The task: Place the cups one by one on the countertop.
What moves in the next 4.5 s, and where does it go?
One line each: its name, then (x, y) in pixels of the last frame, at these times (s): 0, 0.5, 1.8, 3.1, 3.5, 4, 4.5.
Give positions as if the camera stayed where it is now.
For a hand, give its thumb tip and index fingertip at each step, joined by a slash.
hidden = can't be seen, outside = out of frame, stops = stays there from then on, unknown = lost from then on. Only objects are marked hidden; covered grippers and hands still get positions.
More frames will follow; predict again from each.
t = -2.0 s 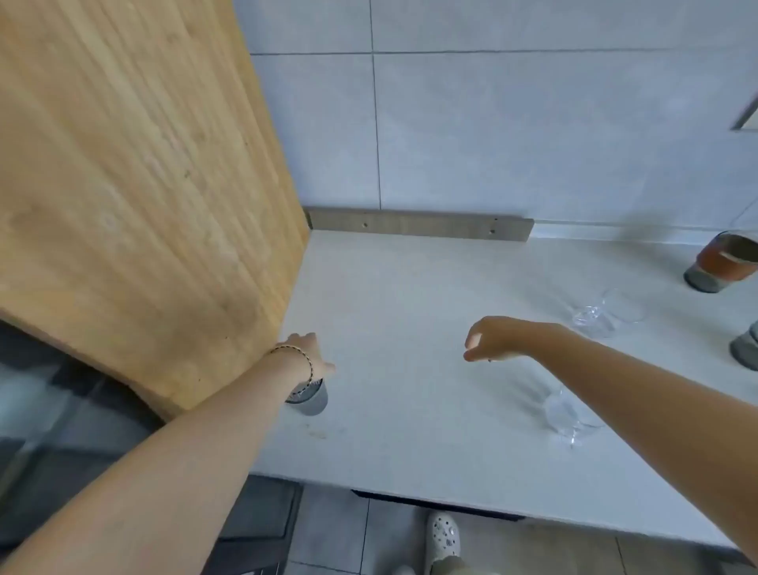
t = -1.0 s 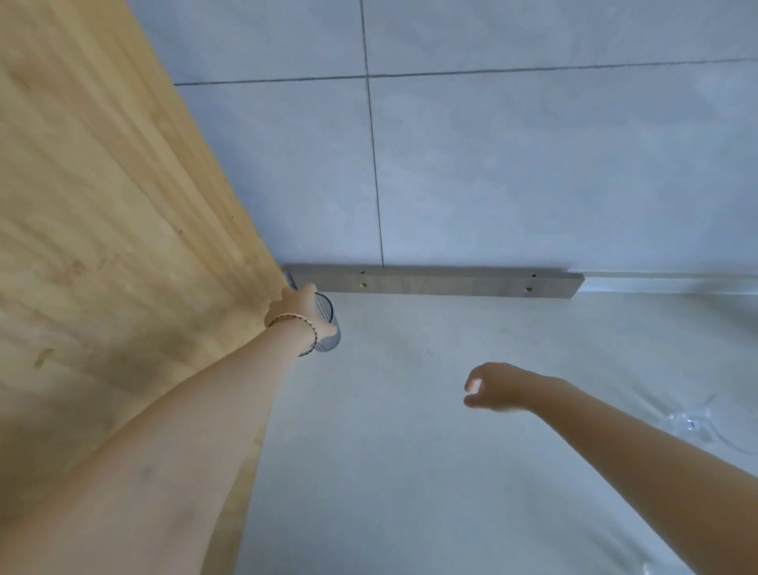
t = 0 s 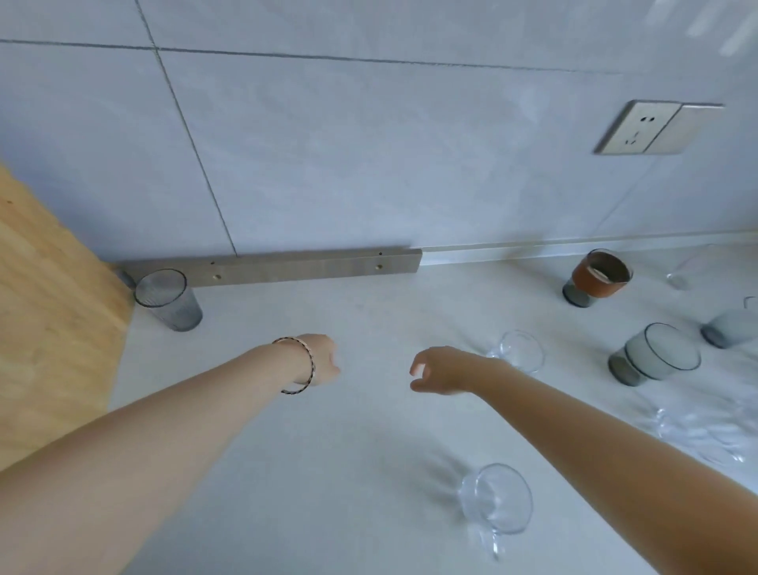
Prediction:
clear glass mug: (515, 353) (506, 356) (254, 304) (263, 300) stops
clear glass mug: (495, 499) (495, 499) hidden (464, 452) (365, 314) (336, 298) (339, 297)
left hand: (330, 366)/(328, 367) (370, 413)/(374, 413) (180, 383)/(167, 381) (306, 462)/(311, 461) (246, 410)/(246, 405) (259, 379)/(257, 374) (389, 388)/(397, 391)
right hand: (412, 379)/(411, 369) (507, 374)/(516, 330) (248, 313)/(257, 266) (469, 484)/(463, 423) (361, 337)/(366, 289) (341, 312)/(345, 268) (523, 391)/(515, 379)

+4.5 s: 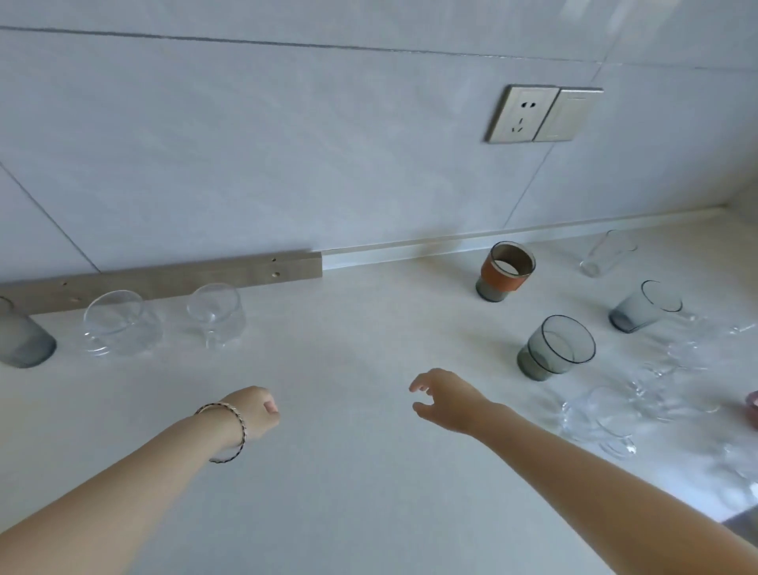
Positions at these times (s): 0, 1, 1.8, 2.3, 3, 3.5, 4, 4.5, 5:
clear glass mug: (598, 421) (542, 425) (304, 296) stops
smoky green stepped glass: (555, 347) (555, 347) (555, 347) (555, 347) (539, 350) (430, 308) (384, 280) stops
glass with orange band: (505, 272) (505, 272) (505, 272) (505, 272) (505, 272) (505, 272) (505, 272) (499, 273) (486, 316)
left hand: (267, 413)/(270, 417) (341, 443)/(349, 448) (211, 402)/(208, 396) (257, 398)/(254, 394) (408, 393)/(412, 392) (346, 386)/(354, 380) (311, 384)/(316, 386) (356, 376)/(353, 381) (349, 424)/(346, 427)
right hand: (414, 402)/(411, 388) (537, 442)/(524, 385) (294, 310)/(294, 269) (365, 348)/(362, 341) (553, 367)/(545, 314) (432, 320)/(433, 268) (374, 290)/(394, 244) (489, 277)/(509, 240) (484, 331)/(485, 280)

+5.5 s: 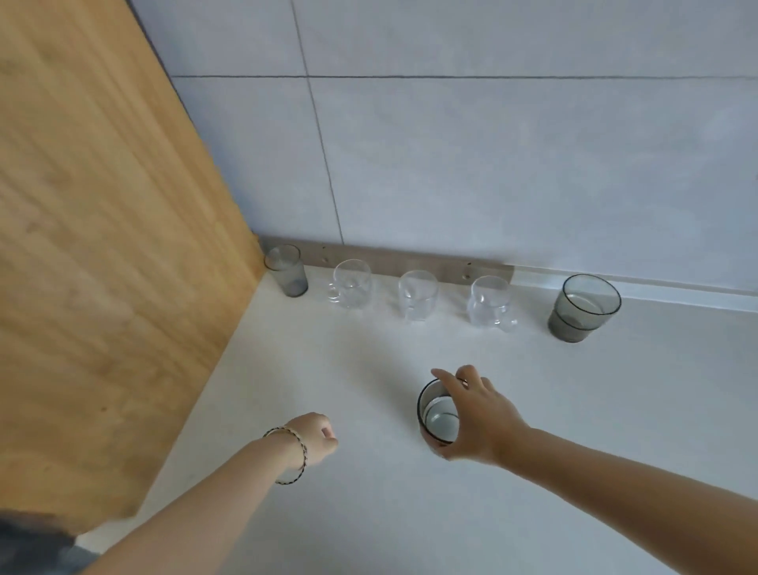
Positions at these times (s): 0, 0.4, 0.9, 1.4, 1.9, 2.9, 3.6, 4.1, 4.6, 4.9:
glass with orange band: (442, 414) (297, 358) (261, 322) stops
clear faceted glass mug: outside outside outside outside outside outside (387, 394) (327, 320) (332, 331) (332, 331)
left hand: (328, 438)/(330, 446) (213, 418)/(207, 423) (207, 408)/(196, 403) (322, 396)/(314, 394) (608, 477)/(623, 487) (612, 492)/(629, 506) (277, 430)/(274, 428) (249, 412)/(241, 408) (330, 409)/(328, 405) (490, 431)/(497, 434)
right hand: (426, 441)/(430, 367) (269, 375)/(285, 314) (228, 334)/(259, 284) (426, 415)/(435, 403) outside outside (371, 412)/(390, 363) (308, 335)/(336, 308) (412, 407)/(421, 394) (654, 506)/(651, 494)

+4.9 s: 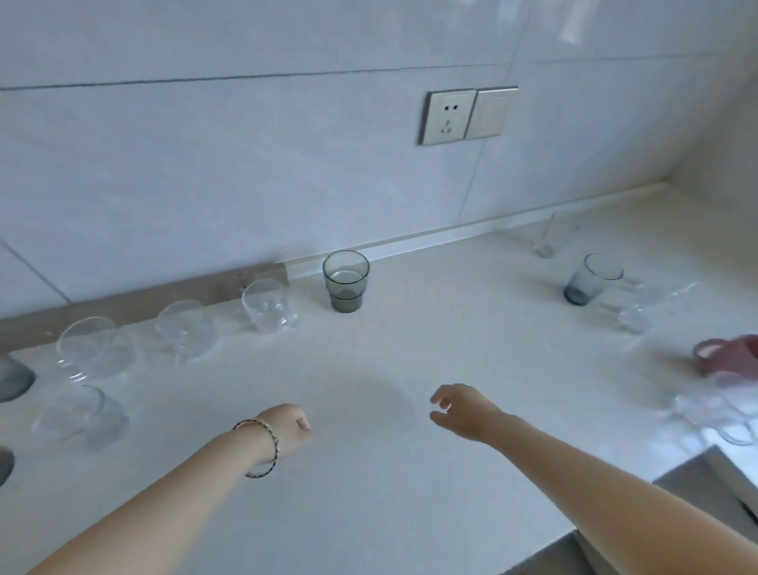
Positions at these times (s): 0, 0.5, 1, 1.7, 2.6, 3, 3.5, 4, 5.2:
clear glass mug: (717, 405) (717, 405) (681, 383) (321, 402) (188, 392) stops
gray ribbed glass tumbler: (592, 279) (592, 279) (592, 279) (592, 279) (592, 279) (592, 279) (592, 279) (580, 285) (271, 354)
left hand: (298, 429)/(298, 430) (525, 391)/(525, 397) (491, 393)/(497, 400) (172, 511)/(170, 509) (165, 498)/(177, 500) (356, 419)/(358, 424) (509, 374)/(513, 382) (489, 369)/(490, 373) (192, 489)/(196, 492)
right hand: (431, 414)/(431, 404) (697, 386)/(696, 359) (680, 399)/(669, 355) (316, 425)/(308, 369) (263, 435)/(268, 403) (460, 398)/(456, 387) (621, 307)/(621, 290) (582, 283)/(600, 264) (255, 368)/(274, 325)

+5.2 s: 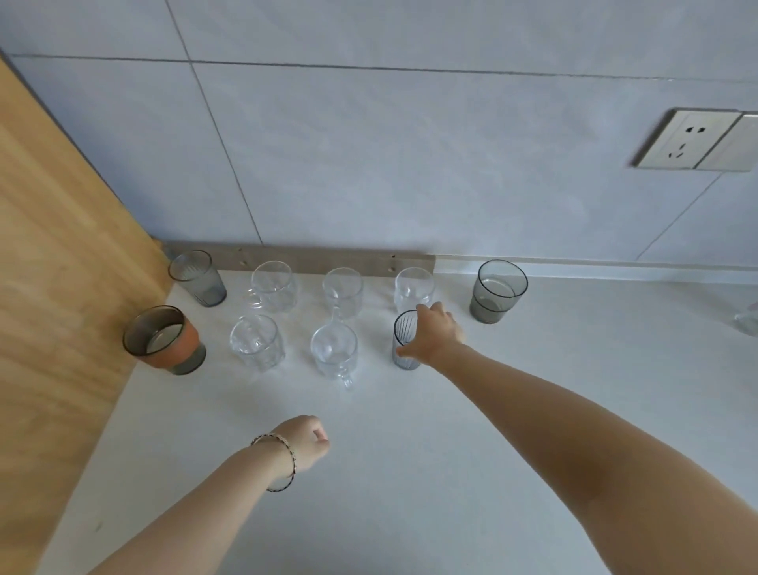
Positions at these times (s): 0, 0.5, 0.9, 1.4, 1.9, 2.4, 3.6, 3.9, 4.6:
pink ceramic mug: outside outside outside outside outside (718, 466) (485, 350) stops
left hand: (324, 436)/(326, 440) (378, 424)/(380, 427) (566, 438)/(564, 444) outside outside (614, 456)/(631, 464) (437, 429)/(445, 427) (569, 434)/(580, 440) (709, 478)/(724, 488)
right hand: (396, 350)/(419, 315) (467, 393)/(475, 354) (735, 471)/(725, 447) outside outside outside/(753, 439) (550, 420)/(554, 404) (750, 463)/(739, 445) outside

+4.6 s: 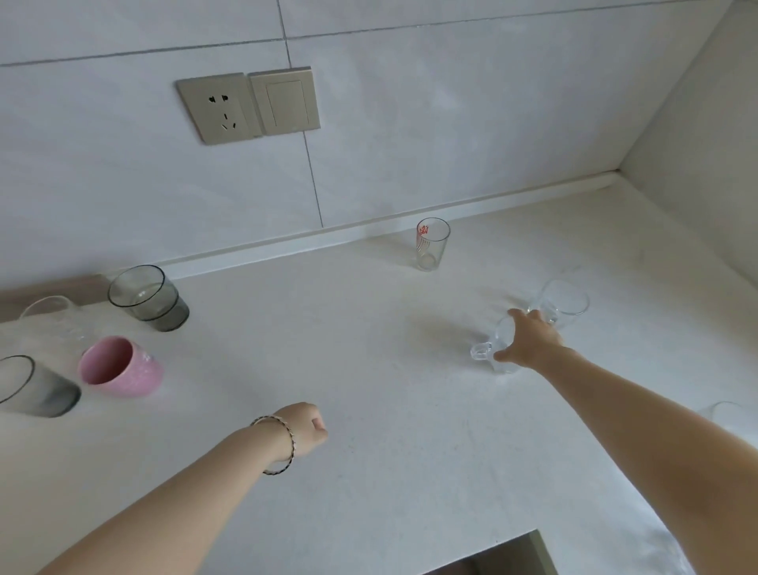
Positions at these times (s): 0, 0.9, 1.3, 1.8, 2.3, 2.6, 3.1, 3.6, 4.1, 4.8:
clear glass mug: (502, 345) (103, 466) outside outside outside stops
clear glass mug: (560, 302) (560, 302) (560, 302) (560, 302) (560, 302) (560, 302) (560, 302) (560, 302) (555, 310) (360, 399)
left hand: (317, 428)/(318, 435) outside outside outside outside outside (263, 463)/(252, 476) (495, 352)/(493, 336) (570, 322)/(549, 285) (367, 438)/(349, 370)
right hand: (495, 356)/(510, 312) (49, 521)/(72, 435) outside outside outside (33, 532)/(81, 495) (453, 495)/(468, 467) (599, 423)/(605, 409) (600, 404)/(604, 397) (461, 473)/(470, 446)

